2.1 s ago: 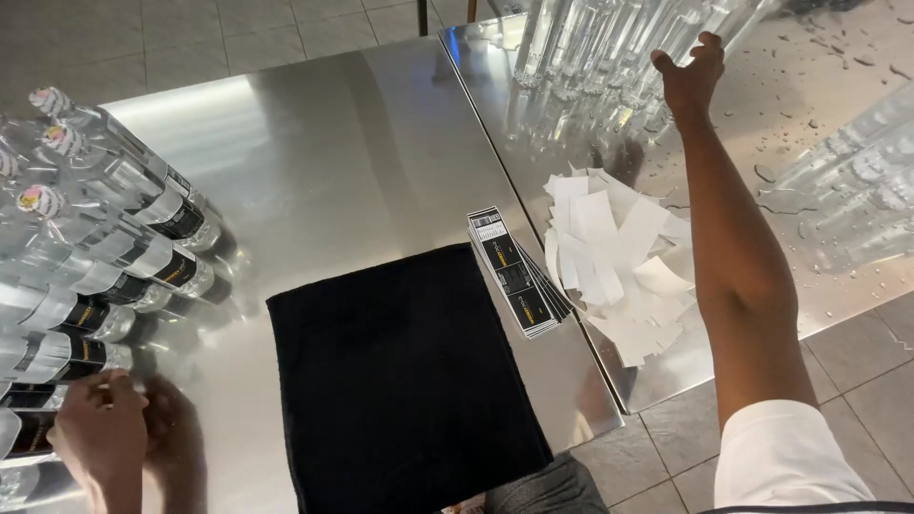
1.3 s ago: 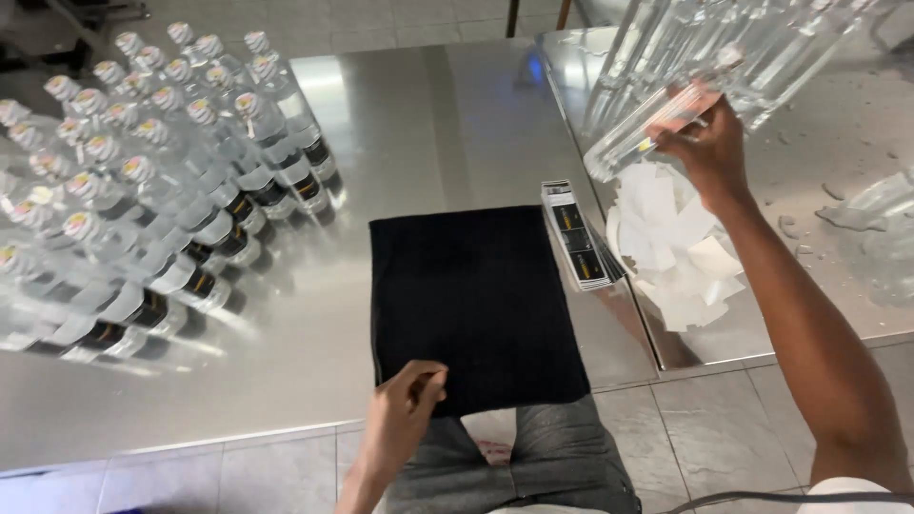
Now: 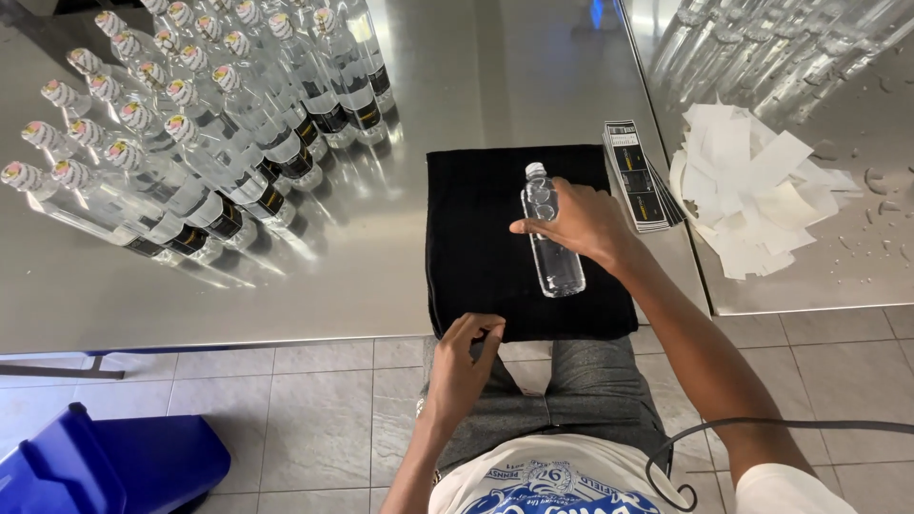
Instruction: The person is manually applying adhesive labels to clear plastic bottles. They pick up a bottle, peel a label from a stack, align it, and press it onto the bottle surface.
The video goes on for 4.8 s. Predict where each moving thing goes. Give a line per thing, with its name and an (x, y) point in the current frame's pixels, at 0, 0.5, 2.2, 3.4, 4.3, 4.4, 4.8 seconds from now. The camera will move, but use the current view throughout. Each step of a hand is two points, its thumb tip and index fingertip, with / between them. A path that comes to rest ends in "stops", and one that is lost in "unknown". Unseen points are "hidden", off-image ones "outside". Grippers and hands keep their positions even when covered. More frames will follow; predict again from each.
clear plastic bottle: (551, 234) (467, 243) (573, 216) stops
black adhesive label: (634, 176) (634, 176) (634, 176) (643, 223) (634, 294) (631, 295) (607, 295)
left hand: (500, 328)/(505, 323) (441, 306)/(446, 293) (655, 402)/(655, 298) (583, 246)/(569, 223) (580, 274)/(581, 265) stops
right hand: (513, 223)/(558, 189) (467, 276)/(460, 236) (690, 294)/(629, 235) (710, 258)/(711, 242) (580, 284)/(594, 251) (582, 284)/(593, 254) (598, 277)/(592, 265)

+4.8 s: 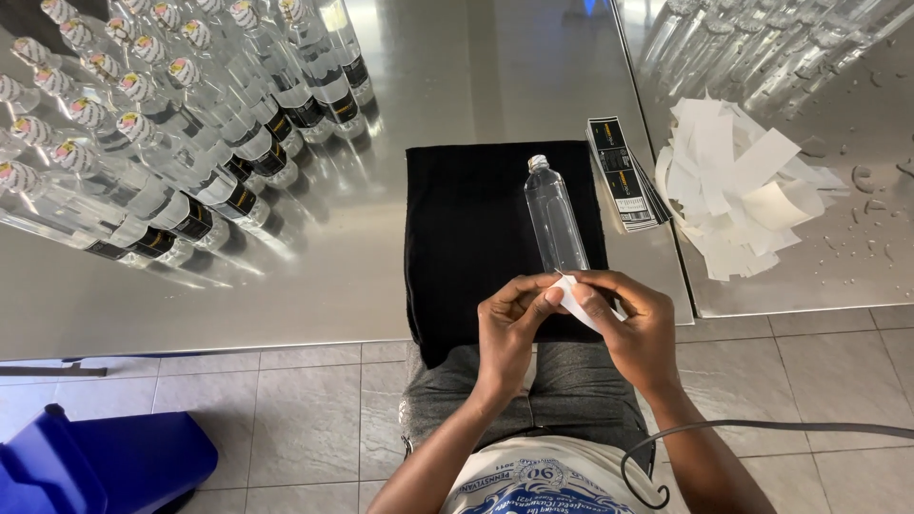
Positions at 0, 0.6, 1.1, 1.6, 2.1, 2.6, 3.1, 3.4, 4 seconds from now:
black adhesive label: (588, 303) (536, 295) (584, 294) (599, 287) (649, 289) outside (828, 256) (642, 230) (483, 258)
white label backing paper: hidden (567, 322) (572, 335) (604, 311) (623, 270) (746, 86) (761, 126) hidden hidden
left hand: (560, 292)/(561, 278) (512, 270)/(502, 240) (538, 297)/(530, 276) (618, 355)/(604, 304) (606, 248)/(611, 254) (730, 75)/(736, 70) (773, 245)/(783, 206) (634, 233)/(623, 191) (481, 233)/(472, 206)
right hand: (576, 290)/(570, 277) (644, 294)/(631, 283) (618, 292)/(611, 293) (613, 326)/(610, 321) (696, 318)/(694, 308) outside (906, 264)/(891, 256) (714, 225)/(688, 202) (536, 264)/(581, 224)

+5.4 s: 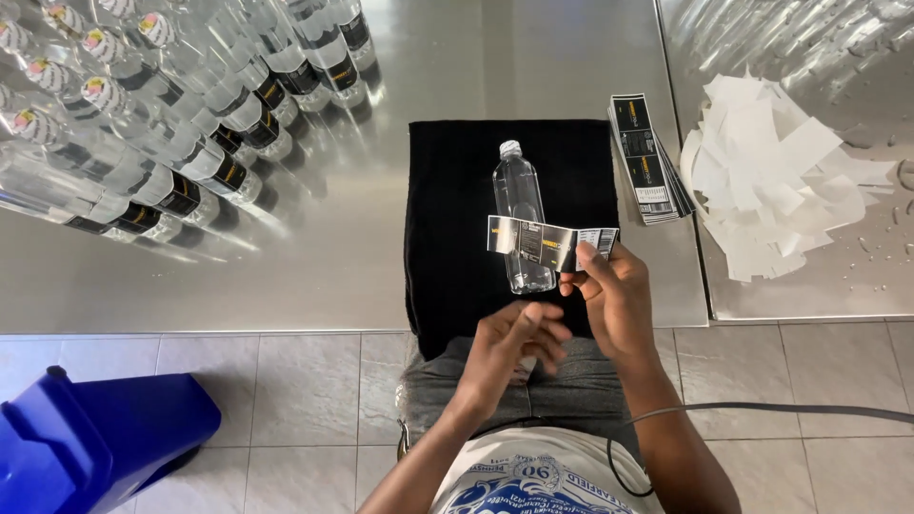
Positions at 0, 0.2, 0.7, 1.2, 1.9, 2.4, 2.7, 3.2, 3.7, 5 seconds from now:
clear plastic bottle: (521, 214) (521, 214) (496, 223) (496, 211) (496, 211) (496, 211) (496, 211) (496, 211) (496, 211) (496, 225)
black adhesive label: (551, 243) (536, 250) (487, 270) (545, 249) (518, 241) (508, 252) (506, 251) (506, 251) (505, 251) (497, 261)
left hand: (536, 305)/(563, 314) (504, 262)/(530, 268) (482, 258)/(528, 264) (485, 267)/(529, 275) (493, 236)/(478, 210) (484, 253)/(479, 235) (482, 251)/(480, 234) (484, 250)/(481, 235) (483, 250)/(482, 236) (464, 264)/(475, 272)
right hand: (583, 249)/(580, 261) (543, 258)/(543, 254) (475, 291)/(484, 293) (586, 235)/(593, 247) (568, 242)/(561, 240) (547, 234)/(549, 239) (545, 235)/(547, 239) (547, 236)/(548, 240) (546, 236)/(547, 240) (532, 272)/(548, 233)

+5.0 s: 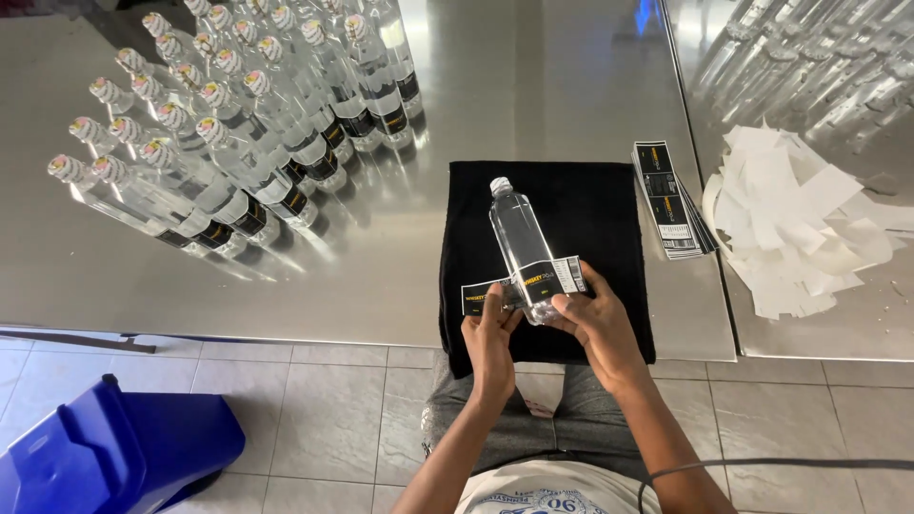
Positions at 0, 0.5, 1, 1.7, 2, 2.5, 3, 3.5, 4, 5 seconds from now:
clear plastic bottle: (526, 250) (497, 294) (485, 308) (536, 295) (601, 279) (638, 330) (598, 405) (578, 398) (550, 381) (331, 141)
black adhesive label: (526, 286) (549, 302) (548, 300) (534, 324) (552, 272) (575, 280) (595, 335) (579, 364) (554, 344) (356, 169)
left hand: (495, 286)/(505, 295) (465, 256)/(449, 218) (487, 273)/(456, 261) (599, 296)/(555, 238) (615, 300)/(577, 248) (576, 320)/(556, 289) (577, 342)/(565, 309) (572, 344)/(569, 340) (549, 344)/(519, 302) (371, 164)/(314, 159)
right hand: (558, 295)/(574, 262) (569, 338)/(583, 257) (515, 345)/(547, 287) (547, 324)/(568, 251) (575, 265)/(618, 218) (630, 336)/(669, 294) (598, 434)/(629, 390) (653, 491)/(603, 465) (557, 424)/(564, 383) (643, 315)/(647, 267)

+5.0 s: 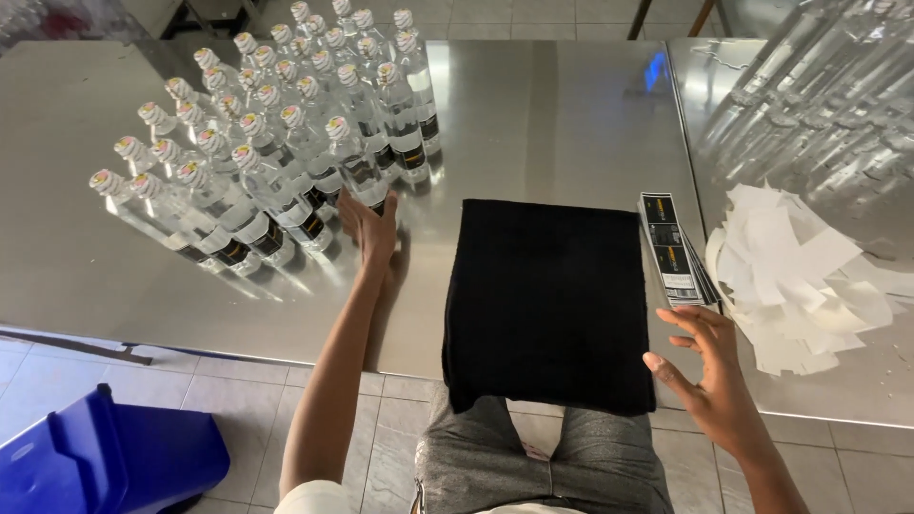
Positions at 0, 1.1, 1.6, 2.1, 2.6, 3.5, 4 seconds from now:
clear plastic bottle: (360, 171) (292, 212) stops
clear plastic bottle: hidden (844, 74) (796, 118) (608, 294) (556, 316) (617, 315) (591, 312)
black adhesive label: (374, 197) (310, 218) stops
left hand: (394, 194)/(340, 186) (402, 238)/(395, 210) (438, 187)/(451, 166) (531, 336)/(532, 303) (524, 344)/(520, 318) (576, 352)/(567, 321) (552, 356)/(548, 323)
right hand: (652, 362)/(657, 314) (830, 63)/(902, 38) (785, 118)/(866, 80) (597, 312)/(640, 258) (552, 290)/(560, 258) (664, 323)/(656, 305) (574, 359)/(592, 322)

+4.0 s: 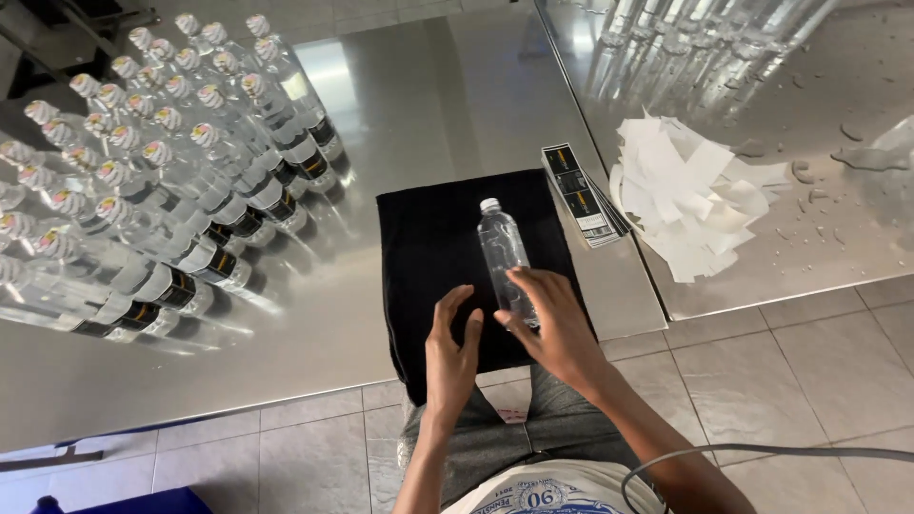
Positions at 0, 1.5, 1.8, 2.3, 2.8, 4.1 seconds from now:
clear plastic bottle: (507, 264) (484, 266) stops
black adhesive label: (577, 194) (615, 203) (581, 194) (534, 250) (500, 304) (476, 316)
left hand: (478, 314)/(467, 285) (511, 320)/(521, 306) (509, 326)/(522, 320) (483, 284)/(485, 265) (468, 304)/(490, 309) (430, 309)/(428, 291)
right hand: (499, 311)/(507, 273) (639, 227)/(636, 230) (586, 235)/(593, 230) (602, 262)/(605, 257) (499, 314)/(498, 288) (578, 324)/(570, 326)

